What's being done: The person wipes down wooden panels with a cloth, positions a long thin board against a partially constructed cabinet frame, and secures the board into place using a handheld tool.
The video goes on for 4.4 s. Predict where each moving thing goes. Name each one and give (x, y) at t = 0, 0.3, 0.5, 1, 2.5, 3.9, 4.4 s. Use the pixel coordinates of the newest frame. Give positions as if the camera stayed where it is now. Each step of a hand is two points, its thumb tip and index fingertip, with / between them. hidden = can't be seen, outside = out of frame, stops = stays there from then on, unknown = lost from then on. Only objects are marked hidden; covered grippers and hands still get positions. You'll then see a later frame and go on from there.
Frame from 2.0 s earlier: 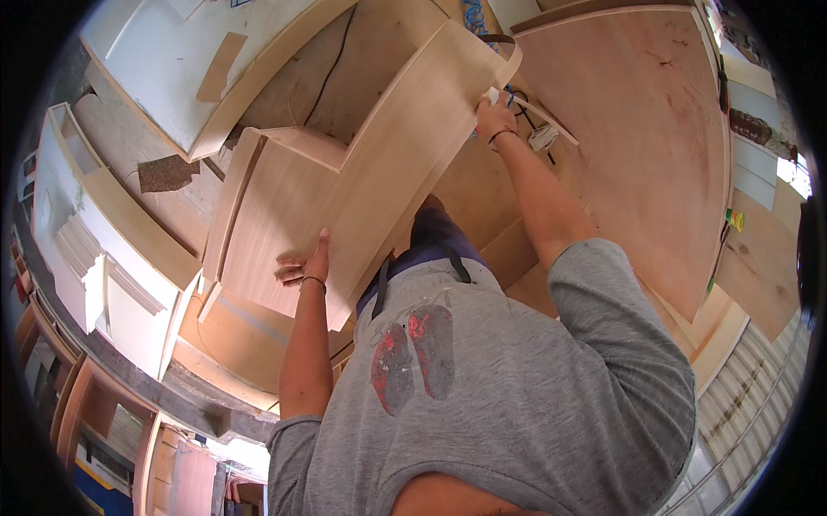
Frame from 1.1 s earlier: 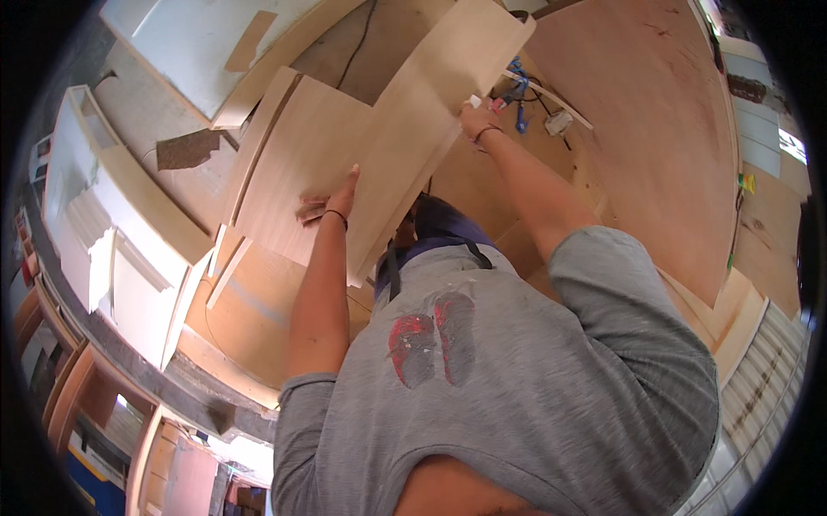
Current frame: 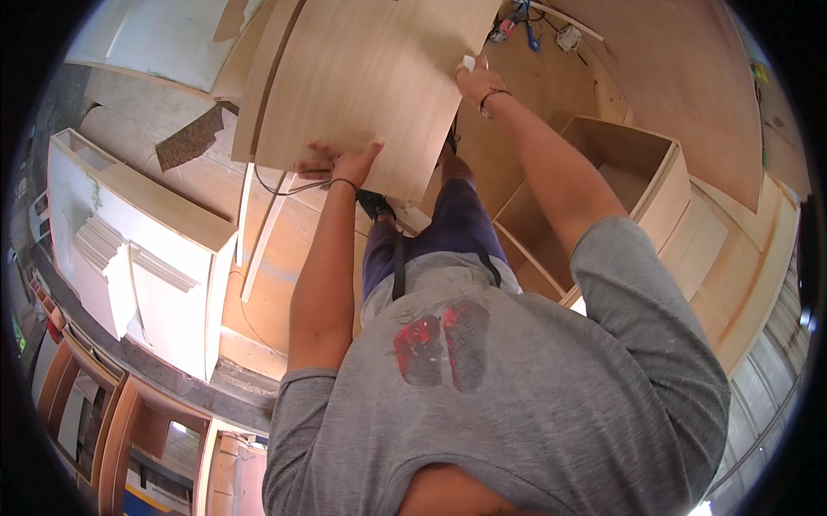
small white block: (468, 63) (453, 114) (436, 142) hidden (580, 277) hidden hidden
green-handled metal file: hidden hidden hidden hidden (767, 148) (757, 132) (776, 145)
left hand: (382, 144)/(355, 147) (374, 141)/(317, 136) (343, 153)/(317, 136) (335, 232)/(326, 213) (456, 154)/(444, 151) (544, 85)/(528, 98) (552, 54)/(539, 65)
right hand: (461, 66)/(482, 55) (441, 122)/(463, 107) (423, 150)/(444, 133) (393, 221)/(415, 202) (575, 272)/(582, 278) (749, 135)/(747, 132) (766, 155)/(768, 155)

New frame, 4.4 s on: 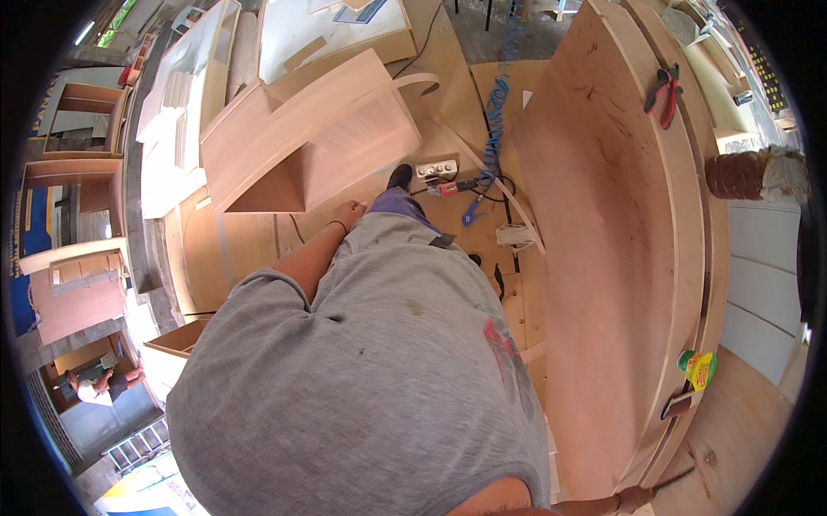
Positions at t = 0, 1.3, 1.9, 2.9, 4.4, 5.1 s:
green-handled metal file: (662, 486) (396, 80) (402, 89) (406, 104) (445, 119) (711, 169)
long wood-grain edge banding strip: (417, 80) (435, 86) (443, 93) (448, 98) (428, 69) (406, 50)
left hand: (365, 203)/(360, 208) (435, 101)/(439, 106) (438, 98)/(436, 96) (436, 106)/(427, 107) (418, 64)/(421, 74) (391, 45)/(404, 52)
right hand: (648, 488)/(653, 489) (412, 121)/(414, 122) (407, 120)/(411, 120) (409, 126)/(412, 123) (441, 129)/(451, 131) (701, 203)/(716, 193)

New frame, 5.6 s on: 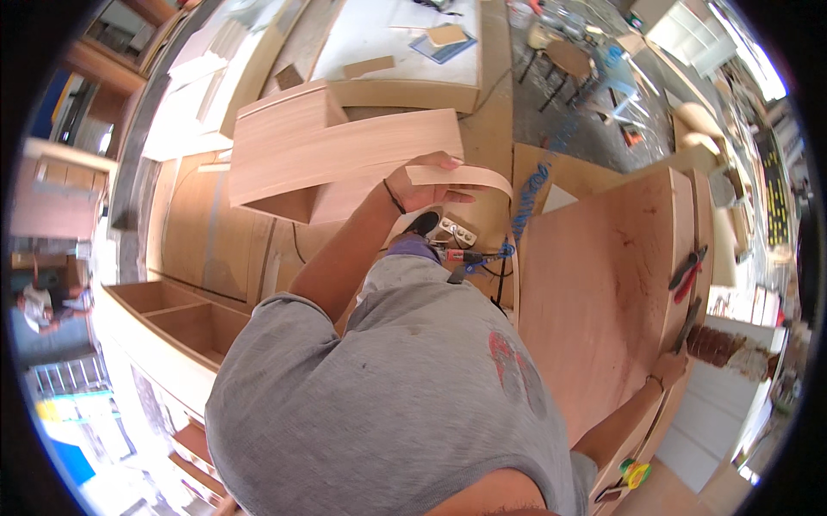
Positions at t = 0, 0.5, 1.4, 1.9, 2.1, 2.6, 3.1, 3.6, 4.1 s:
green-handled metal file: (685, 330) (685, 328) (653, 383) stops
long wood-grain edge banding strip: (465, 175) (412, 196) (246, 185) (231, 242) (264, 238) (311, 246) (290, 226) (268, 215) (239, 231)
left hand: (454, 159)/(477, 170) (402, 181)/(422, 191) (165, 191)/(192, 165) (112, 267)/(122, 254) (123, 272)/(135, 248) (140, 273)/(144, 254) (119, 270)/(125, 263) (81, 279)/(83, 272) (90, 284)/(92, 278)
right hand: (674, 353)/(685, 340) (693, 343)/(699, 336) (327, 197)/(321, 180) (354, 232)/(346, 214) (420, 239)/(412, 220) (492, 231)/(492, 213) (475, 222)/(479, 215) (452, 221)/(457, 227) (458, 222)/(463, 226)

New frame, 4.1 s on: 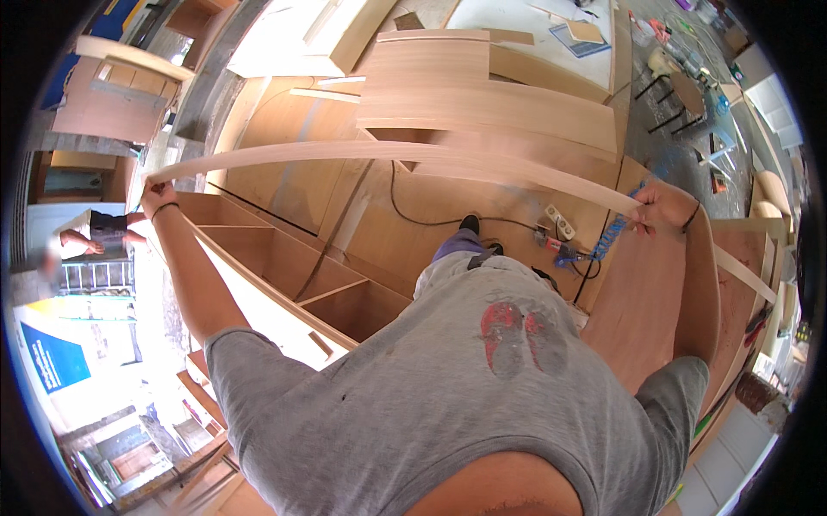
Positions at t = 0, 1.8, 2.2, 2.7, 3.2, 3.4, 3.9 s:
long wood-grain edge banding strip: (401, 151) (408, 124) (485, 177) (556, 181) (539, 171) (535, 170) (540, 186)
left hand: (146, 181)/(149, 174) (175, 174)/(177, 175) (411, 156)/(386, 100) (509, 189)/(530, 168) (461, 188)/(478, 158) (490, 184)/(508, 158) (536, 196)/(543, 186)
right hand: (635, 218)/(634, 223) (665, 210)/(672, 222) (593, 196)/(593, 194) (611, 196)/(602, 166) (628, 191)/(625, 167) (591, 190)/(585, 172) (569, 201)/(564, 194)

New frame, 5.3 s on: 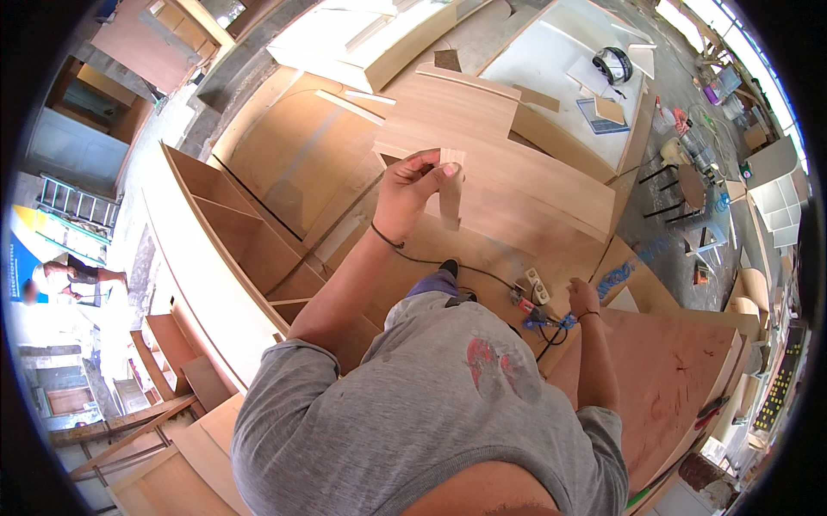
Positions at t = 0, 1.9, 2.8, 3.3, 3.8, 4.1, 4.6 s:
long wood-grain edge banding strip: (451, 193) (434, 152) (438, 149) (440, 149) (438, 153) (435, 150) (425, 148)
left hand: (448, 170)/(453, 163) (372, 138)/(373, 130) (383, 136)/(379, 127) (385, 126)/(378, 128) (383, 124)/(372, 124) (380, 124)/(372, 126) (386, 128)/(378, 133)
right hand: (570, 287)/(572, 278) (502, 169)/(493, 154) (498, 169)/(488, 155) (496, 170)/(487, 155) (487, 168)/(484, 160) (483, 164)/(485, 157) (458, 157)/(461, 147)

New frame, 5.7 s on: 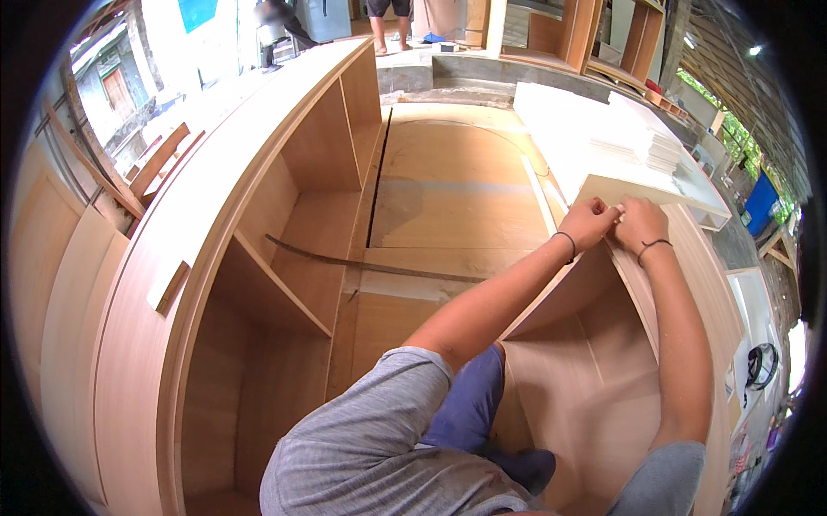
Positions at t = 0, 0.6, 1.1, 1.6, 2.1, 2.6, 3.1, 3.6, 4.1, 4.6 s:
long wood-grain edge banding strip: (642, 284) (665, 357) (685, 420) (690, 456) (689, 485) (689, 478) (690, 482) (691, 482) (691, 471) (689, 457)
left hand: (621, 209)/(609, 220) (668, 302)/(675, 277) (683, 379)/(684, 363) (694, 440)/(697, 426) (693, 438)/(698, 422) (693, 439)/(699, 425) (693, 445)/(700, 434) (694, 445)/(700, 436) (694, 445)/(701, 437) (689, 427)/(698, 411)
right hand: (618, 218)/(628, 216) (683, 380)/(685, 369) (695, 465)/(699, 463) (693, 481)/(700, 472) unknown

